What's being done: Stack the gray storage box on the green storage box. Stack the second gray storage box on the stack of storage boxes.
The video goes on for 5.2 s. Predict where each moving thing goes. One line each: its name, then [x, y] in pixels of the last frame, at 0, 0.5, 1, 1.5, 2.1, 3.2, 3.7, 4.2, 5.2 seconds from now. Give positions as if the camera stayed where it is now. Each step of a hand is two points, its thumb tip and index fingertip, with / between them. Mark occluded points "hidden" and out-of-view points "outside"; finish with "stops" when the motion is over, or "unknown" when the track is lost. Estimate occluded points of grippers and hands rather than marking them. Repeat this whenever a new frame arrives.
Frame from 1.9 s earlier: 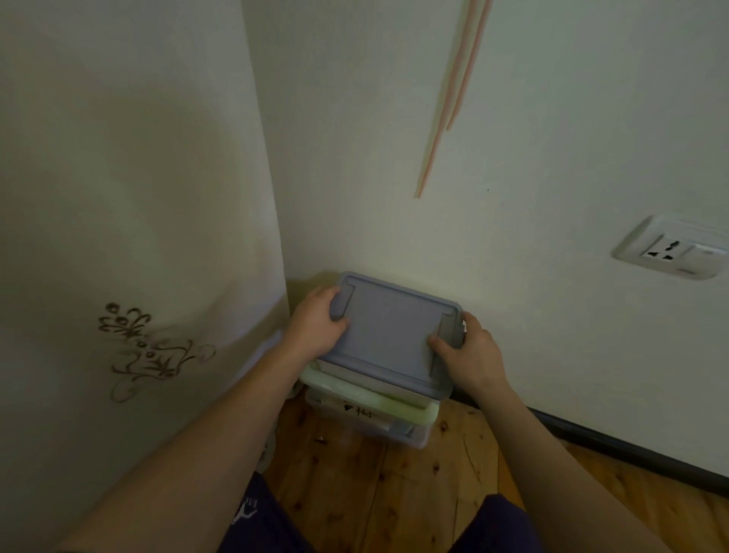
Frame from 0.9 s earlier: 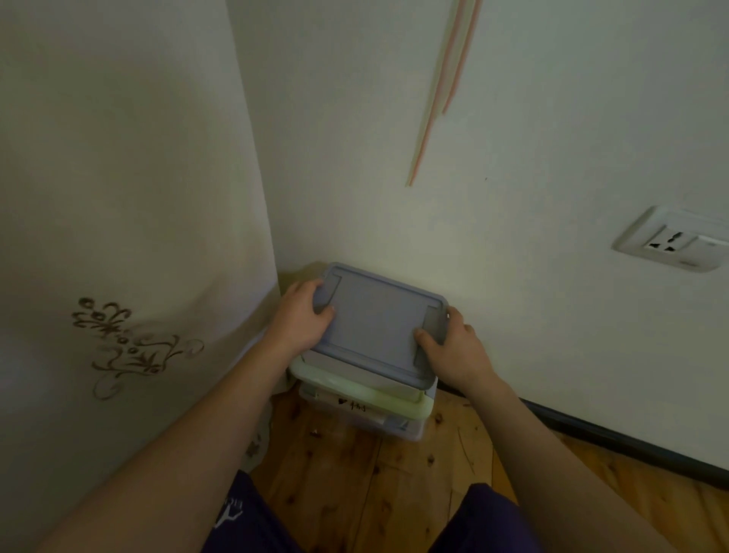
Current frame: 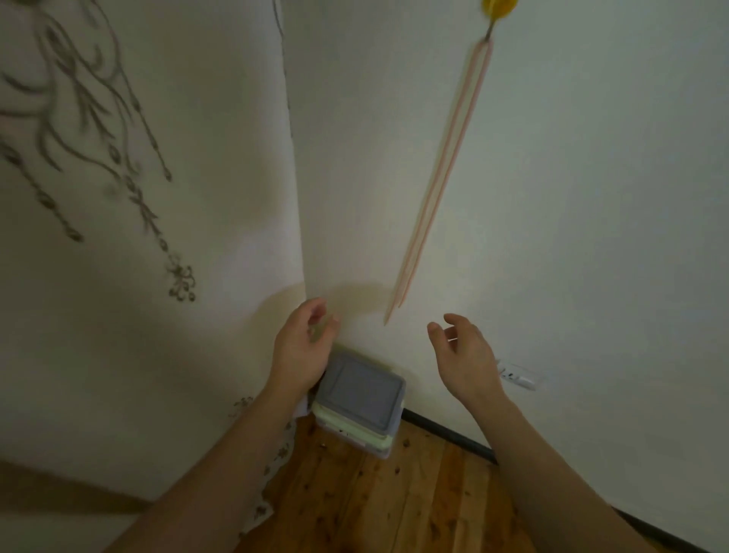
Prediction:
left hand: [334, 317]/[328, 303] [253, 248]/[246, 227] outside unknown
right hand: [435, 322]/[445, 314] [430, 247]/[433, 236] [339, 324]/[324, 267] unknown

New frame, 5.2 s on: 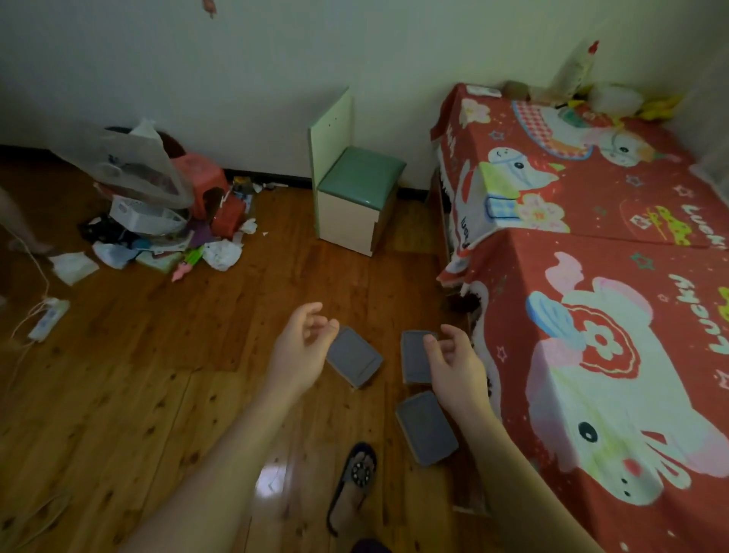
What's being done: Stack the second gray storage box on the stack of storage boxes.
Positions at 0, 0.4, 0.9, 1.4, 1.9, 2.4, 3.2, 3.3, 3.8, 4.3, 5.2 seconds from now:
gray-lidded storage box: [353, 357] [353, 357] [353, 357] [353, 357] [356, 354] [356, 356] [381, 297] [391, 282] [439, 241] [482, 217] outside
left hand: [334, 319]/[323, 303] [351, 270]/[340, 261] [347, 279]/[340, 274] [343, 313]/[338, 306] [348, 341]/[339, 326] [346, 345]/[342, 326] [364, 278]/[353, 258] [372, 261]/[359, 240] [420, 210]/[401, 187] [465, 176]/[452, 139] outside
right hand: [429, 334]/[443, 323] [420, 291]/[433, 287] [399, 301]/[413, 301] [376, 331]/[392, 330] [366, 354]/[384, 355] [364, 357]/[386, 357] [403, 290]/[425, 287] [414, 275]/[437, 272] [480, 231]/[504, 225] [543, 209]/[575, 202] outside

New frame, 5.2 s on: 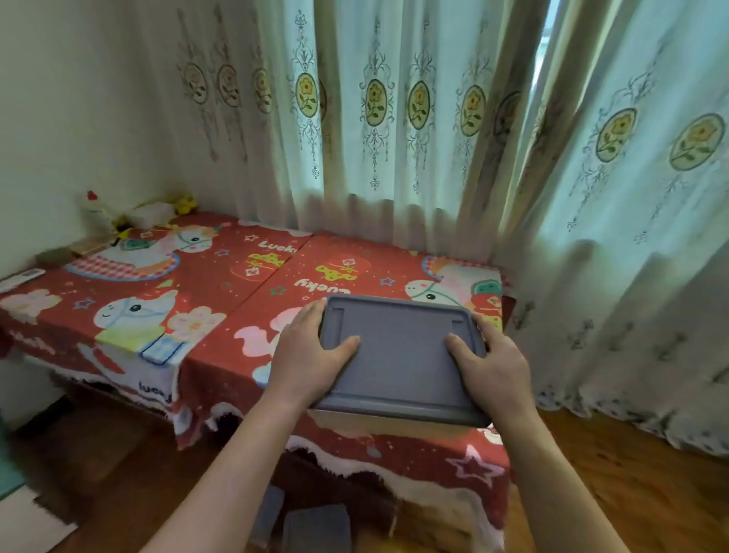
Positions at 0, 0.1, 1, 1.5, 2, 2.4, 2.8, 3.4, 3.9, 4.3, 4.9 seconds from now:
gray-lidded storage box: [400, 364] [440, 366] outside outside outside outside outside outside outside outside outside
left hand: [357, 333]/[323, 293] [399, 333]/[367, 292] outside outside outside outside outside outside outside outside outside
right hand: [452, 333]/[473, 310] [493, 338]/[515, 317] outside outside outside outside outside outside outside outside outside

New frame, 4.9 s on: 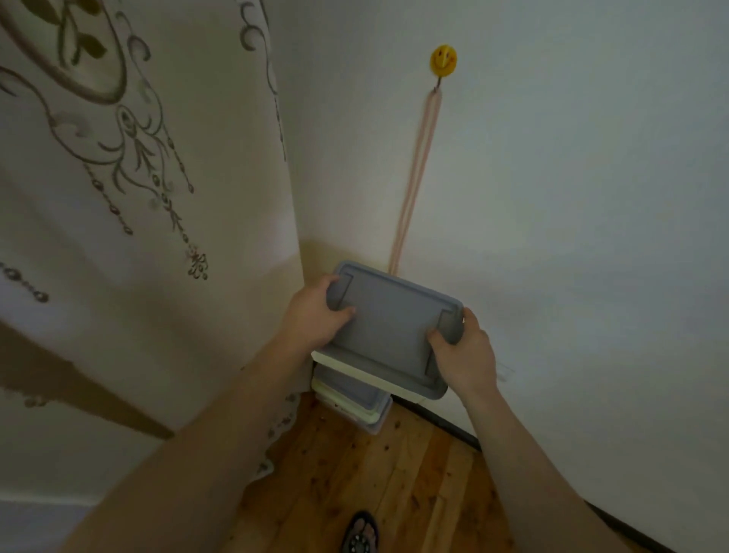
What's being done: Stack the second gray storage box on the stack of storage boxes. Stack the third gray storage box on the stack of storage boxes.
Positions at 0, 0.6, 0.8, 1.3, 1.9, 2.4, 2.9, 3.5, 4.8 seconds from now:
gray-lidded storage box: [390, 330] [370, 326] [367, 336] [363, 350] [363, 358] [363, 358] [361, 358] [350, 374] [350, 374]
left hand: [355, 304]/[335, 273] [338, 299]/[329, 277] [338, 313]/[331, 292] [342, 336]/[335, 315] [344, 344]/[337, 325] [342, 344]/[336, 324] [342, 343]/[338, 324] [338, 314]/[328, 301] [223, 285]/[205, 257]
right hand: [432, 324]/[459, 303] [398, 324]/[422, 310] [391, 334]/[414, 323] [381, 347]/[402, 342] [381, 358]/[403, 352] [380, 358]/[402, 352] [380, 359]/[395, 359] [394, 333]/[414, 330] [350, 256]/[364, 238]

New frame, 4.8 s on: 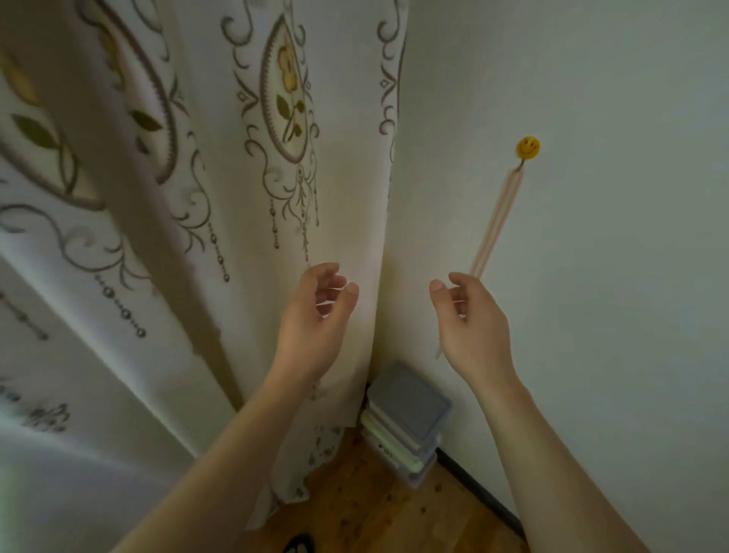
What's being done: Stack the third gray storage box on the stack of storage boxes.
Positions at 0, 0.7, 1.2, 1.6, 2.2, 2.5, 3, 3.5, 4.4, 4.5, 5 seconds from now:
left hand: [351, 286]/[340, 267] outside unknown
right hand: [440, 282]/[448, 273] [203, 488]/[223, 415] unknown

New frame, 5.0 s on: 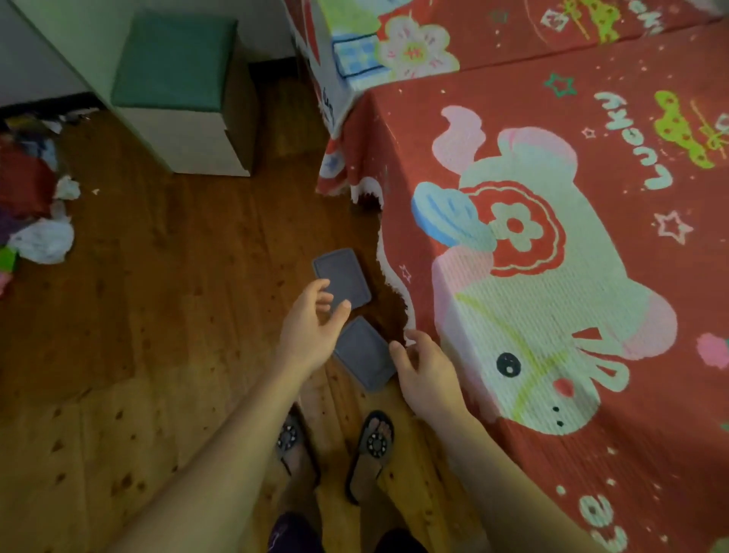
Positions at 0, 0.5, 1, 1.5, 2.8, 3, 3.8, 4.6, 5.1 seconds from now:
gray-lidded storage box: [366, 353] [366, 353] [366, 353] [368, 357] [306, 293] [293, 274] [270, 136] outside hidden
left hand: [345, 300]/[329, 278] [344, 320]/[337, 315] [355, 337]/[347, 323] [357, 341]/[349, 324] [276, 281]/[248, 265] [255, 259]/[219, 243] [149, 61]/outside unknown
right hand: [394, 339]/[406, 327] [382, 348]/[400, 349] [381, 358]/[403, 361] [380, 361]/[399, 364] [336, 280]/[354, 262] [327, 255]/[347, 234] [360, 75]/[392, 28] unknown

